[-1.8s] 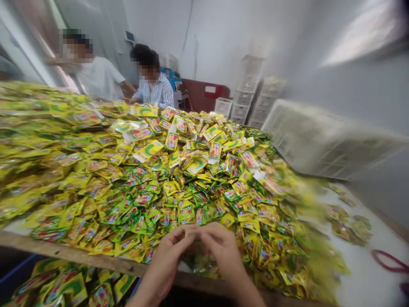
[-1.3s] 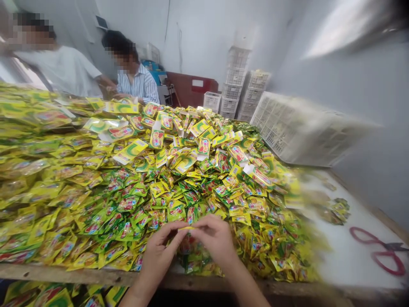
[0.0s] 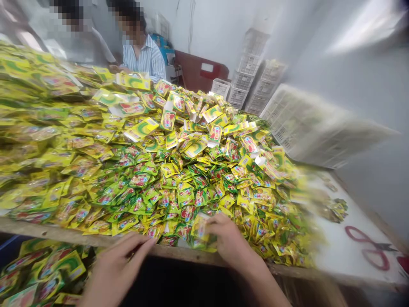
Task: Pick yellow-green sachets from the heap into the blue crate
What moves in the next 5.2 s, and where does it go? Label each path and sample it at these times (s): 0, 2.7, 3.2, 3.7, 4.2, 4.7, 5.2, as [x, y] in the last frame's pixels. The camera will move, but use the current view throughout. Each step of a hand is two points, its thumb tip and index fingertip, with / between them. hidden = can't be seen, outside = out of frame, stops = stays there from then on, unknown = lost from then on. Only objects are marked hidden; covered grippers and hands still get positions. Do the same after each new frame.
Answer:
small yellow-green carton: hidden [194, 136] [198, 203] [198, 212] [190, 221] [192, 230] [191, 232]
bunch of yellow-green sachets: [203, 232] hidden hidden [210, 201] [199, 207] hidden hidden
left hand: [165, 241]/[158, 245] [194, 141]/[192, 138] [199, 209]/[192, 194] [208, 217]/[201, 202] [202, 223]/[192, 211] [196, 235]/[193, 218] unknown

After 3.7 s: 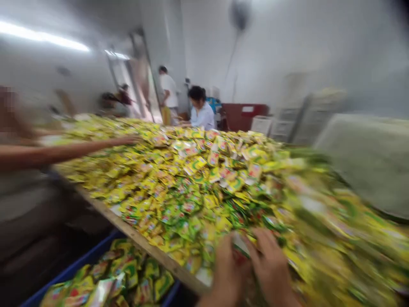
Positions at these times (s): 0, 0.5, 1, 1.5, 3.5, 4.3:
small yellow-green carton: [240, 253] [232, 261] [232, 269] [232, 273] hidden hidden
bunch of yellow-green sachets: [252, 241] [240, 246] hidden hidden hidden hidden
bunch of yellow-green sachets: hidden hidden hidden hidden [206, 222] [225, 238]
left hand: [251, 263]/[243, 242] [244, 269]/[233, 249] [237, 275]/[234, 256] unknown
right hand: [252, 246]/[249, 238] [244, 250]/[247, 256] [237, 263]/[235, 267] [236, 268]/[236, 275] [201, 231]/[201, 219] [232, 230]/[233, 227]

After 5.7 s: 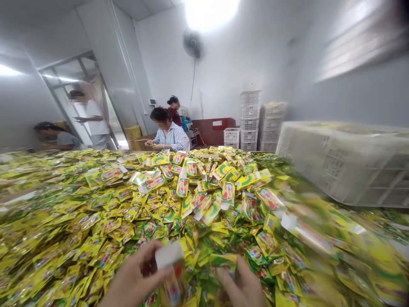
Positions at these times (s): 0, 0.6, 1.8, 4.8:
small yellow-green carton: [172, 275] outside outside hidden
bunch of yellow-green sachets: [224, 266] outside hidden hidden
left hand: [170, 265]/[170, 256] outside outside [206, 207]/[202, 204]
right hand: [223, 264]/[221, 263] outside outside outside

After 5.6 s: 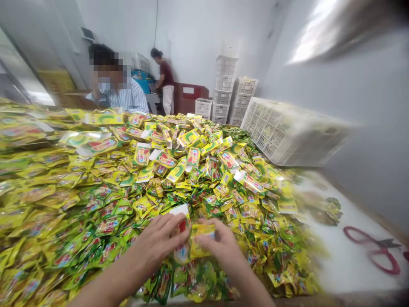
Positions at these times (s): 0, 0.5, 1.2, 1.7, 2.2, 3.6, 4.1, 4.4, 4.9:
small yellow-green carton: [181, 234] [170, 270] [162, 306] outside outside [163, 279] hidden hidden hidden
small yellow-green carton: [194, 158] [194, 158] [194, 158] [194, 158] [194, 158] [194, 158] [194, 158] [194, 158] [185, 161]
bunch of yellow-green sachets: [203, 240] [195, 253] [180, 270] hidden hidden hidden hidden hidden hidden
bunch of yellow-green sachets: hidden hidden hidden hidden hidden hidden [226, 187] [209, 209] [206, 223]
left hand: [166, 233]/[192, 225] [171, 267]/[169, 247] [175, 302]/[180, 283] outside/[172, 290] outside/[171, 281] [162, 272]/[164, 256] unknown
right hand: [201, 240]/[201, 229] [186, 252]/[188, 244] [181, 283]/[184, 274] unknown

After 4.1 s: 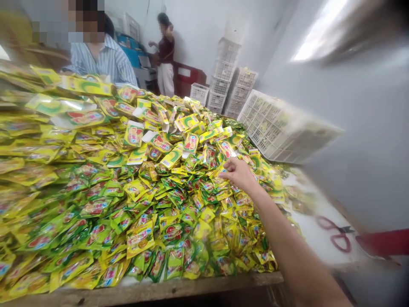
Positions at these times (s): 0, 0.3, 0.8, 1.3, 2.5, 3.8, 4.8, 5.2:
small yellow-green carton: [191, 143] [191, 143] [182, 145] [162, 198] [177, 222] [173, 259] [173, 265] [170, 266]
bunch of yellow-green sachets: [222, 175] [204, 195] [200, 208] [198, 211] [191, 213] hidden hidden hidden
right hand: [219, 175]/[220, 170] [204, 196]/[208, 192] [199, 213]/[199, 202] [201, 213]/[197, 208] [189, 215]/[187, 215] [178, 244]/[179, 252] [178, 251]/[178, 246] [175, 254]/[175, 251]

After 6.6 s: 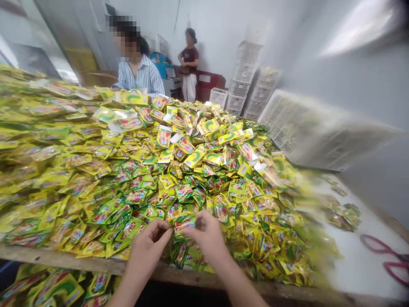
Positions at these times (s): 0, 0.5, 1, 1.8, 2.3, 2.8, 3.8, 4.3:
small yellow-green carton: hidden hidden [227, 154] [186, 235] [178, 247] [181, 258] [195, 248] hidden
bunch of yellow-green sachets: [185, 225] [218, 212] [247, 225] hidden hidden hidden hidden hidden
left hand: [171, 229]/[167, 233] [210, 204]/[207, 200] [229, 149]/[224, 152] [186, 235]/[185, 223] [185, 253]/[190, 235] [179, 253]/[181, 240] [183, 249]/[191, 238] unknown
right hand: [186, 228]/[195, 224] [220, 213]/[219, 217] [251, 222]/[241, 220] [204, 226]/[200, 228] [186, 246]/[182, 249] [193, 246]/[187, 245] [198, 240]/[193, 235] [214, 215]/[207, 215]

